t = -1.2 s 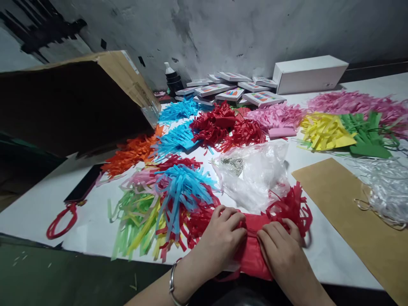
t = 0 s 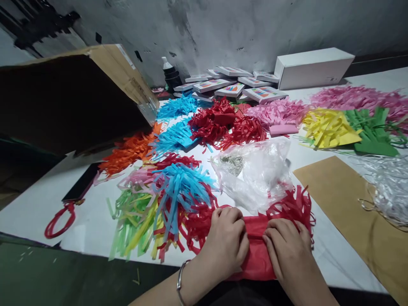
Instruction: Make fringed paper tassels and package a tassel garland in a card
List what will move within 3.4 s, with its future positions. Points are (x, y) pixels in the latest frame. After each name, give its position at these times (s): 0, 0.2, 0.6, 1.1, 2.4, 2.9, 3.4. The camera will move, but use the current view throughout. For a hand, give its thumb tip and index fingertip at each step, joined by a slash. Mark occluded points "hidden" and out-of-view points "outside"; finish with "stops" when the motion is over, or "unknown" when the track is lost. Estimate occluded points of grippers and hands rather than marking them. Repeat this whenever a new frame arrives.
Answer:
red fringed tissue paper sheet: (256, 240) (256, 240) (257, 239) (257, 219) (256, 222) (251, 220) (254, 237)
left hand: (244, 233)/(245, 237) (245, 234)/(247, 234) (254, 238)/(249, 237) (256, 253)/(265, 244) (223, 229)/(241, 221) (215, 221)/(230, 212) (213, 257)/(238, 236)
right hand: (272, 234)/(263, 239) (269, 232)/(261, 235) (270, 238)/(257, 237) (267, 227)/(259, 225) unknown

